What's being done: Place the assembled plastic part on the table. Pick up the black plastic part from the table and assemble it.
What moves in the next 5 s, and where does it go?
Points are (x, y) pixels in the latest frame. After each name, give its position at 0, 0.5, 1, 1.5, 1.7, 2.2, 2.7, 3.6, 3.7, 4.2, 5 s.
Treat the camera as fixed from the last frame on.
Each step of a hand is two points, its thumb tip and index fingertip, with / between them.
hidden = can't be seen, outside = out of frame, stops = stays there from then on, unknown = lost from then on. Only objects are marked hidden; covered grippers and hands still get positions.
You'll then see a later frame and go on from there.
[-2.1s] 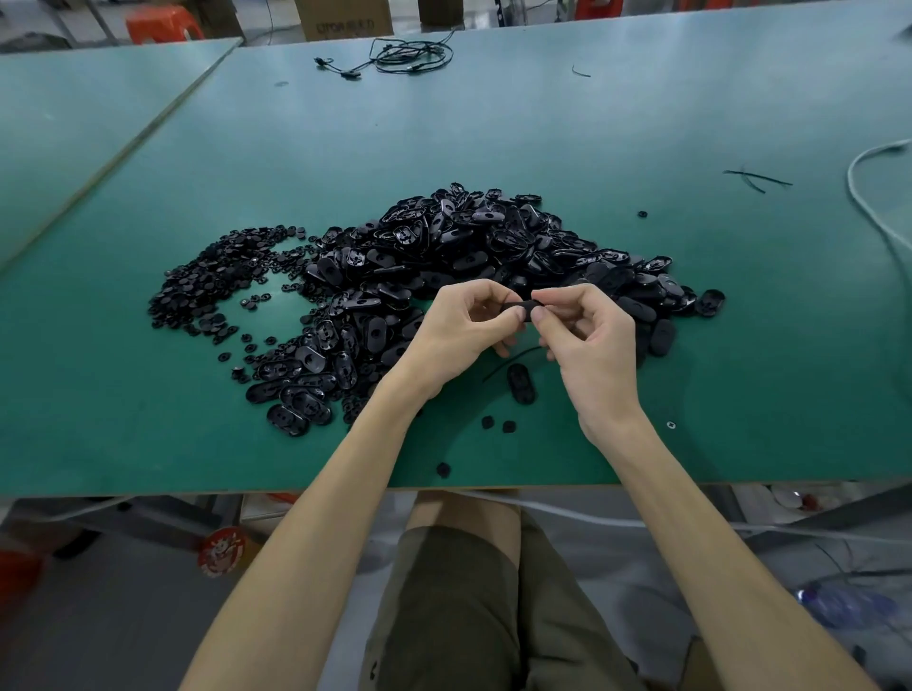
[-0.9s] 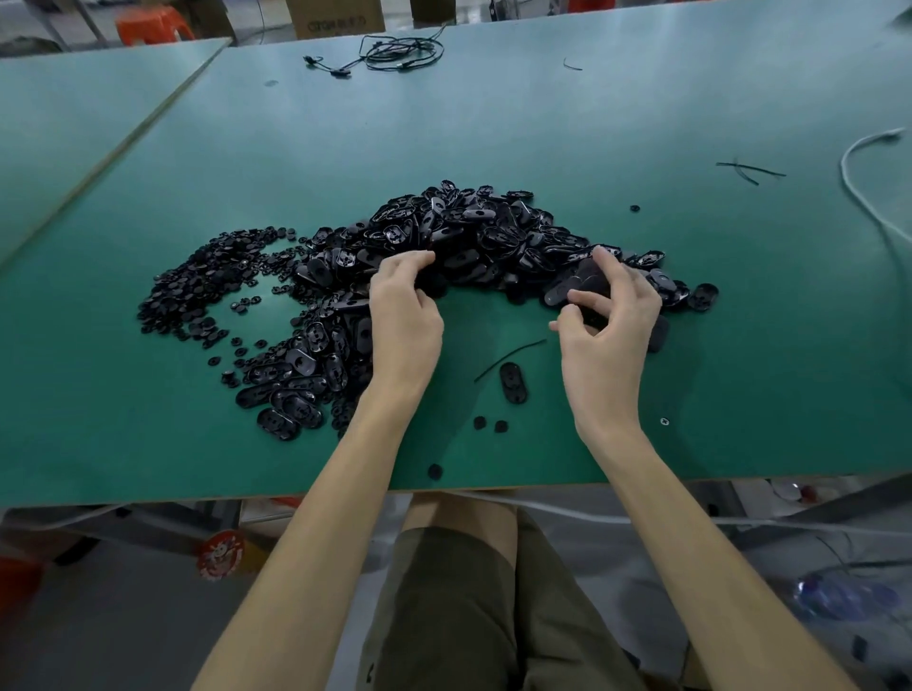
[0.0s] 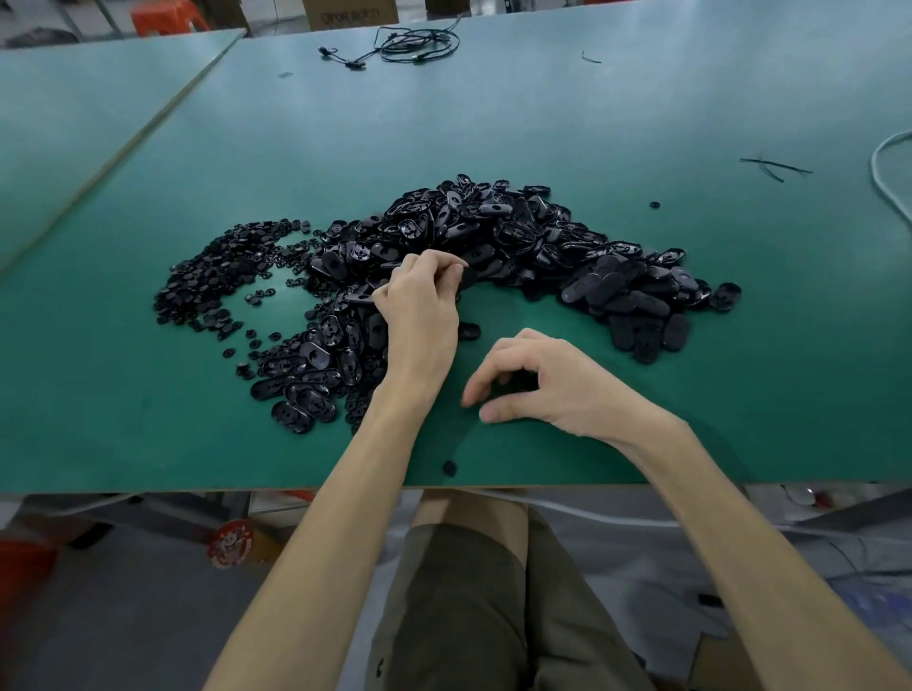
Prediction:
black oval plastic part: (453, 271) (461, 251) (519, 284) (521, 291) (530, 299) (505, 305) (528, 287) (541, 305) (541, 305) (536, 302) (536, 312)
small round black button: hidden hidden (527, 313) (544, 298) hidden hidden hidden hidden hidden hidden hidden
left hand: (452, 267)/(460, 267) (446, 247)/(465, 244) (514, 295)/(518, 268) (520, 296)/(523, 280) (522, 296)/(530, 287) (508, 276)/(531, 287) (517, 301)/(528, 277) (537, 319)/(539, 298) (536, 319)/(538, 298) (532, 315)/(532, 291) (529, 316)/(534, 306)
right hand: (479, 419)/(467, 398) (489, 384)/(480, 371) (529, 319)/(530, 303) (548, 304)/(546, 302) (550, 302)/(546, 305) (548, 303)/(543, 304) (547, 308)/(553, 297) (556, 303)/(557, 299) (556, 303)/(557, 299) (552, 307)/(548, 298) (548, 313)/(545, 301)

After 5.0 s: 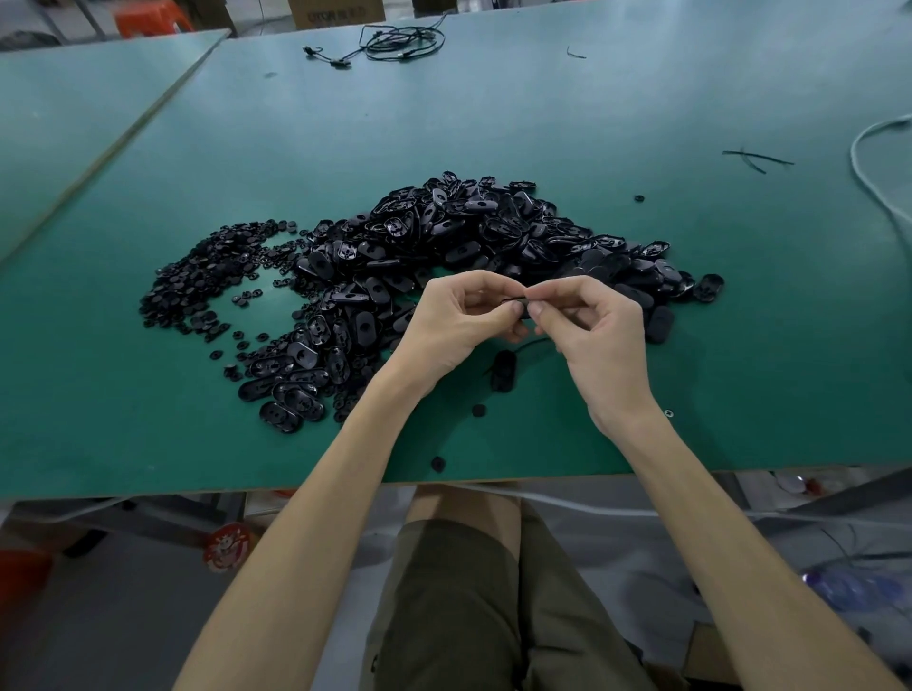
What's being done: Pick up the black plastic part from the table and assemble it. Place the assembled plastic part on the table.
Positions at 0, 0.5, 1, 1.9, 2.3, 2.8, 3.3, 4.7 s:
black oval plastic part: hidden hidden hidden (480, 311) (488, 312) (489, 308) (477, 291) (513, 294)
left hand: (515, 311)/(520, 301) (508, 318)/(515, 309) (503, 293)/(511, 276) (507, 307)/(497, 301) (490, 309)/(502, 300) (500, 312)/(484, 303) (465, 293)/(487, 286) (491, 291)/(505, 293)
right hand: (534, 307)/(530, 296) (530, 314)/(518, 306) (551, 299)/(538, 287) (491, 324)/(503, 326) (456, 428)/(466, 402) (478, 357)/(485, 348) (538, 299)/(522, 302) (527, 306)/(530, 296)

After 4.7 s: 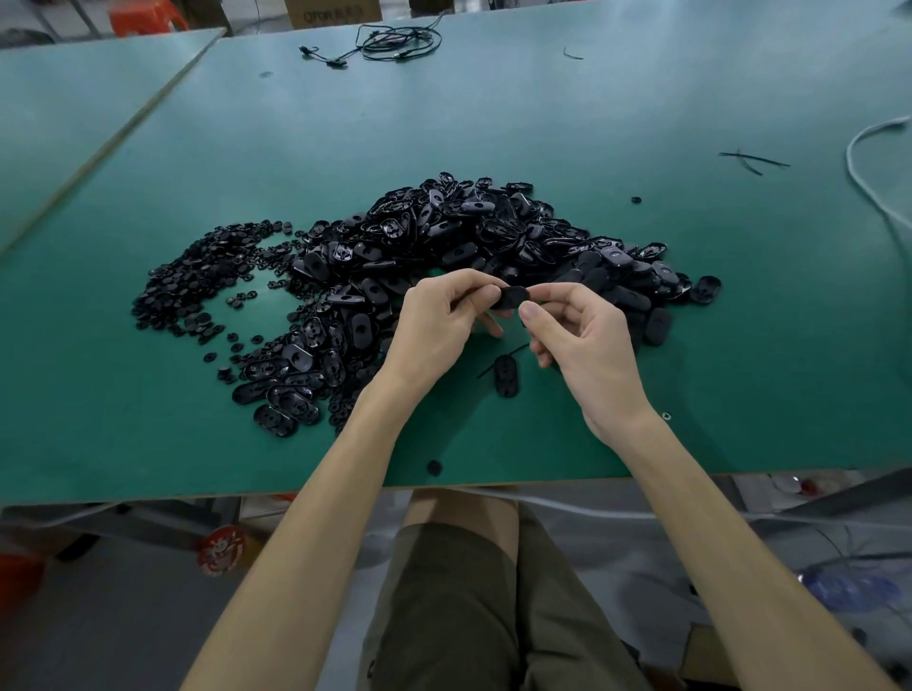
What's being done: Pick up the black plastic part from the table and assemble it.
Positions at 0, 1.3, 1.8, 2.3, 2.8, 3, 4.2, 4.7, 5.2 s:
black oval plastic part: (506, 376) (506, 376) (506, 376) (506, 376) (506, 385) (510, 359) (510, 251) (514, 264) (506, 276)
short black wire tie: (507, 355) (507, 355) (507, 355) (507, 355) (536, 386) (533, 383) (515, 341) stops
left hand: (488, 293)/(502, 294) (505, 313)/(516, 291) (439, 237)/(464, 241) (505, 323)/(505, 316) (519, 375)/(506, 358) (510, 344)/(492, 331) (495, 263)/(499, 249) (500, 278)/(506, 255) (496, 276)/(515, 257)

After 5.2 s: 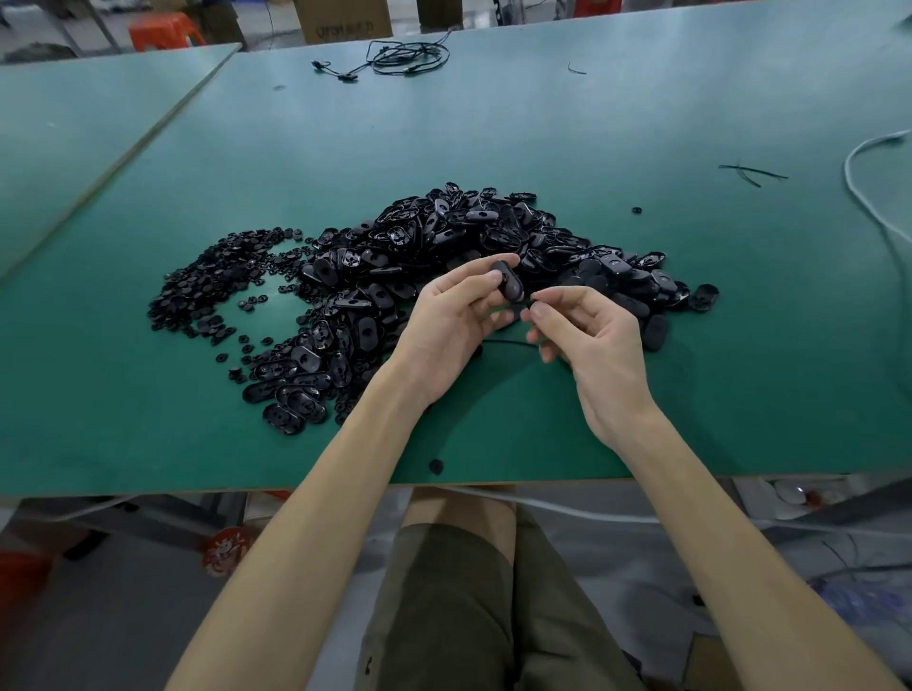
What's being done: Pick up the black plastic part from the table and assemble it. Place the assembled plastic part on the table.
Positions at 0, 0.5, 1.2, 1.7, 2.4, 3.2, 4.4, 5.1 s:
black oval plastic part: (507, 282) (505, 278) (536, 288) (542, 292) (542, 299) (534, 299) (533, 314) (562, 281)
left hand: (498, 282)/(517, 264) (506, 288)/(512, 259) (520, 304)/(532, 276) (527, 298)/(536, 276) (527, 304)/(539, 285) (514, 297)/(535, 283) (518, 320)/(536, 310) (467, 258)/(485, 234)
right hand: (535, 315)/(534, 304) (535, 314)/(537, 303) (554, 303)/(558, 293) (554, 302)/(562, 296) (551, 303)/(559, 302) (545, 309)/(547, 293) (538, 310)/(544, 302) (570, 302)/(566, 270)

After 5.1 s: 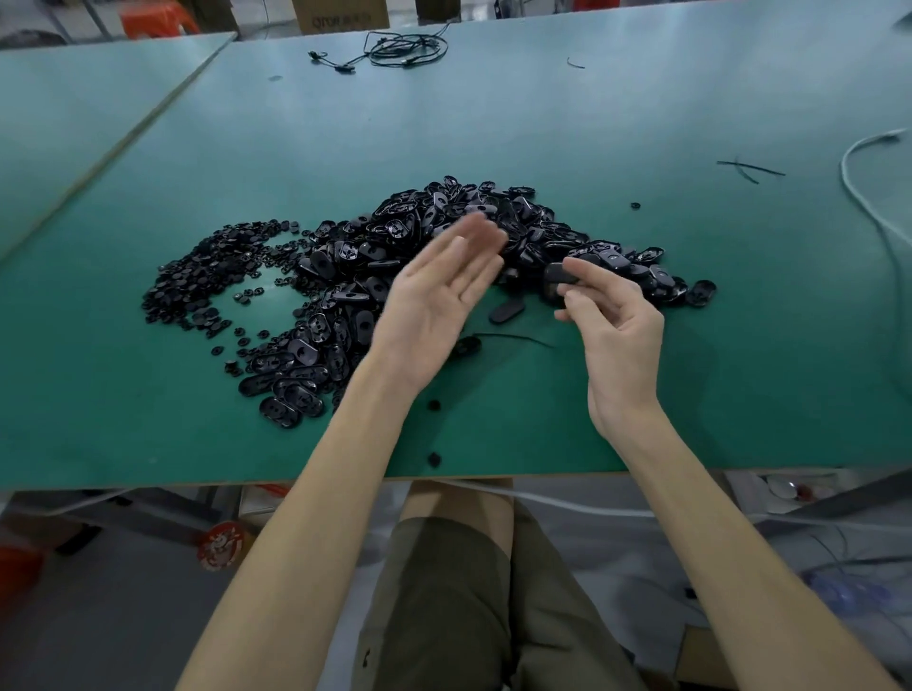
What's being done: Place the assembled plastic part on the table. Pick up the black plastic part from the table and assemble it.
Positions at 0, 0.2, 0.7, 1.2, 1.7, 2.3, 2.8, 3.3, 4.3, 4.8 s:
black oval plastic part: hidden hidden (451, 329) (451, 329) (451, 329) (451, 329) (469, 320) (484, 310) (512, 280) (528, 284)
small round black button: (435, 405) (435, 405) (435, 405) (438, 411) hidden hidden hidden (511, 315) (519, 304) hidden
left hand: (467, 251)/(484, 227) (417, 241)/(421, 212) (417, 247)/(421, 219) (441, 266)/(437, 226) (447, 271)/(440, 232) (442, 289)/(451, 248) (482, 314)/(497, 286) (505, 315)/(500, 308) (502, 293)/(511, 270) (513, 300)/(521, 278)
right hand: (569, 296)/(566, 264) (566, 295)/(580, 254) (455, 378)/(457, 352) (445, 411)/(441, 399) (449, 404)/(460, 400) (471, 356)/(477, 358) (510, 323)/(518, 325) (519, 310)/(524, 315) (521, 313)/(524, 301) (537, 301)/(547, 296)

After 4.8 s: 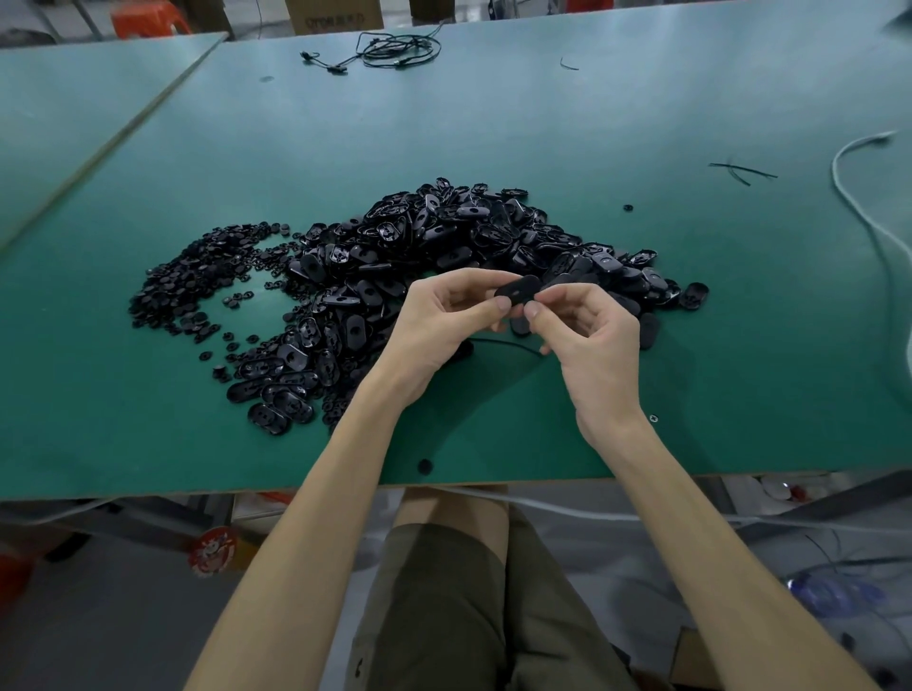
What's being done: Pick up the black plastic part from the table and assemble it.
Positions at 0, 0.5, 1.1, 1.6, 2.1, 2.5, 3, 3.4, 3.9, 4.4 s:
black oval plastic part: (519, 289) (517, 300) (502, 294) (522, 296) (524, 301) (524, 298) (524, 296) (527, 295) (519, 307) (512, 311)
left hand: (505, 304)/(513, 282) (506, 319)/(525, 282) (501, 298)/(498, 287) (505, 299)/(503, 294) (512, 306)/(508, 300) (512, 306)/(507, 301) (510, 300)/(516, 282) (506, 304)/(515, 287) (512, 308)/(519, 294) (503, 318)/(517, 302)
right hand: (529, 304)/(539, 299) (529, 307)/(538, 299) (521, 308)/(527, 301) (534, 303)/(540, 298) (531, 308)/(539, 303) (535, 303)/(542, 299) (542, 297)/(536, 281) (548, 292)/(543, 276) (539, 301)/(535, 287) (526, 310)/(526, 298)

